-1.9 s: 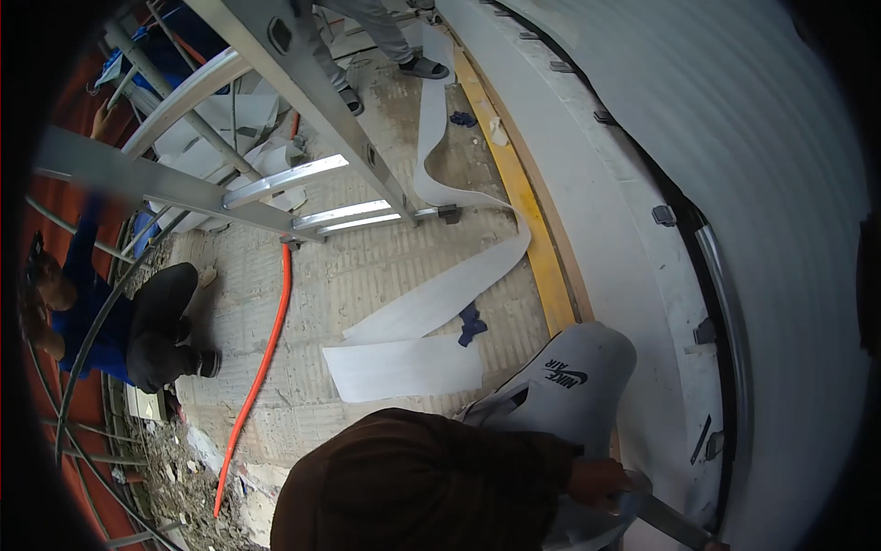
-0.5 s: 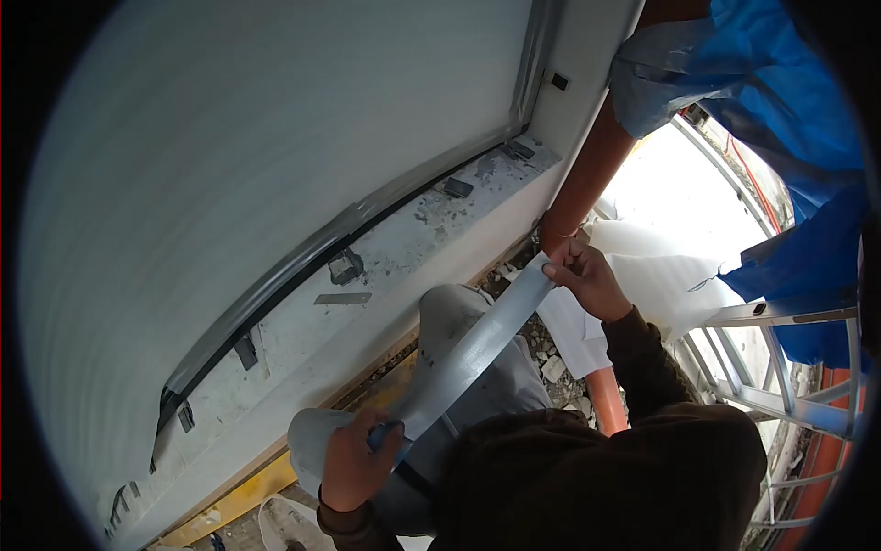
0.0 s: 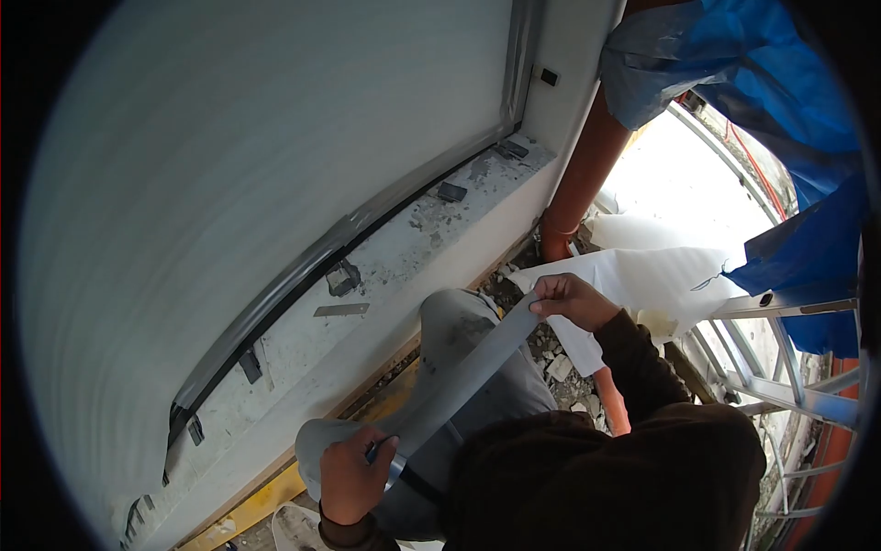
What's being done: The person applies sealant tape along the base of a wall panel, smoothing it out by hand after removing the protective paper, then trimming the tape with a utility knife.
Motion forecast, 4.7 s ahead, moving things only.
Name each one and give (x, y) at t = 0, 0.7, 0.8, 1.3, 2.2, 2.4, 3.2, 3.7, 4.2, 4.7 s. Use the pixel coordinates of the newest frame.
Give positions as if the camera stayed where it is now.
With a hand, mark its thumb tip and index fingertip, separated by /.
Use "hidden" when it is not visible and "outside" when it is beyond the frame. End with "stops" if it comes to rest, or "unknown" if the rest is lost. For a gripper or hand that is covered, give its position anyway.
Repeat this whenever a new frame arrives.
roll of gray duct tape: (384, 461) hidden hidden hidden (372, 445) (448, 465) (452, 470) stops
strip of gray duct tape: (468, 375) (504, 375) (504, 375) (433, 428) (499, 353) (461, 376) (439, 383) (422, 369) (369, 409) (327, 422)
left hand: (394, 443)/(383, 444) (458, 427)/(445, 427) (469, 421)/(456, 417) (428, 427)/(423, 422) (400, 450)/(383, 416) (480, 478)/(459, 439) (467, 444)/(463, 431) (430, 458)/(429, 449) (352, 468)/(342, 455) (297, 471)/(289, 464)
right hand: (533, 306)/(538, 302) (537, 336)/(532, 303) (515, 374)/(492, 326) (448, 423)/(446, 410) (579, 282)/(556, 241) (487, 356)/(466, 295) (398, 365)/(380, 317) (420, 290)/(416, 246) (407, 326)/(410, 318) (383, 360)/(384, 350)

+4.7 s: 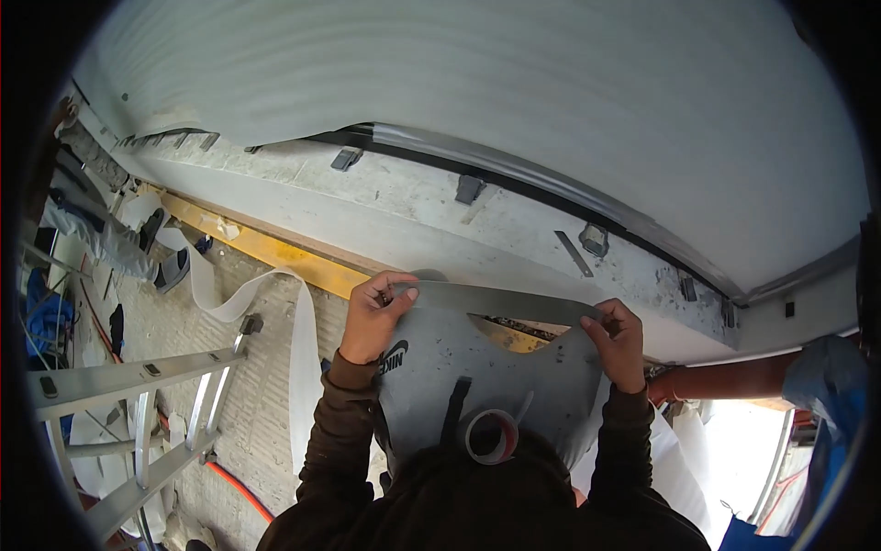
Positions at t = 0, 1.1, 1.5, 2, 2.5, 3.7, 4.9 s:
strip of gray duct tape: (498, 302) (617, 288) (665, 307) (727, 298) (728, 295) (726, 293) (723, 289)
left hand: (417, 294)/(418, 281) (553, 260)/(549, 256) (619, 283)/(614, 277) (710, 281)/(709, 274) (711, 284)/(710, 278) (707, 279)/(704, 273) (705, 275)/(695, 267)
right hand: (584, 322)/(593, 318) (667, 316)/(667, 319) (704, 331)/(704, 333) (745, 324)/(745, 322) (749, 316)/(746, 316) (750, 311)/(748, 311) (745, 309)/(751, 305)

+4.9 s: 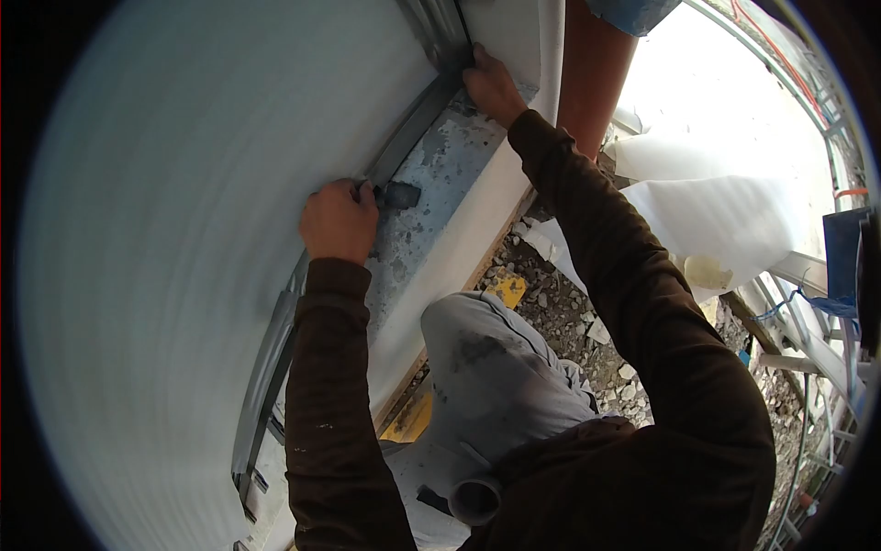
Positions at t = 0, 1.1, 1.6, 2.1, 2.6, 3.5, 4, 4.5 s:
strip of gray duct tape: (413, 127) (415, 125) (412, 125) (404, 138) (392, 142) (397, 140) (378, 155) (389, 147)
right hand: (468, 70)/(470, 50) (476, 49)/(471, 44) (475, 62)/(474, 55) (463, 25)/(456, 43) (391, 104)/(416, 113) (474, 21)/(466, 39) (410, 87)/(407, 102) (454, 77)/(432, 90)

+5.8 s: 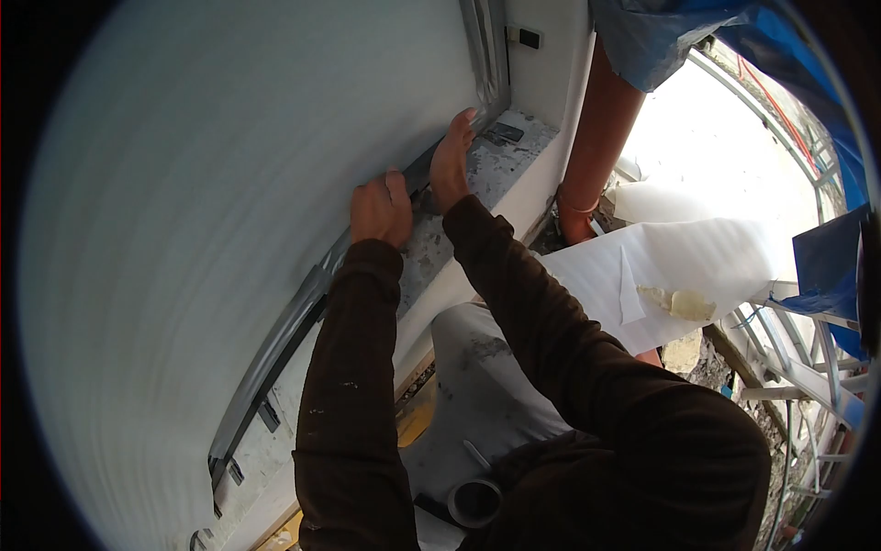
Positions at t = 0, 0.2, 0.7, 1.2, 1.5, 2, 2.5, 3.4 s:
strip of gray duct tape: (428, 163) (437, 157) (450, 149) (449, 148) (448, 148) (450, 145) (453, 144) (410, 178)
left hand: (394, 168)/(397, 192) (396, 169)/(400, 193) (400, 171)/(402, 196) (400, 171)/(403, 196) (402, 172)/(404, 195) (404, 173)/(405, 194) (408, 180)/(408, 193) (408, 463)/(406, 452)
right hand: (473, 109)/(467, 126) (494, 84)/(487, 107) (541, 64)/(515, 77) (499, 90)/(506, 95) (506, 88)/(509, 94) (491, 91)/(489, 94) (496, 85)/(493, 88) (375, 218)/(390, 208)

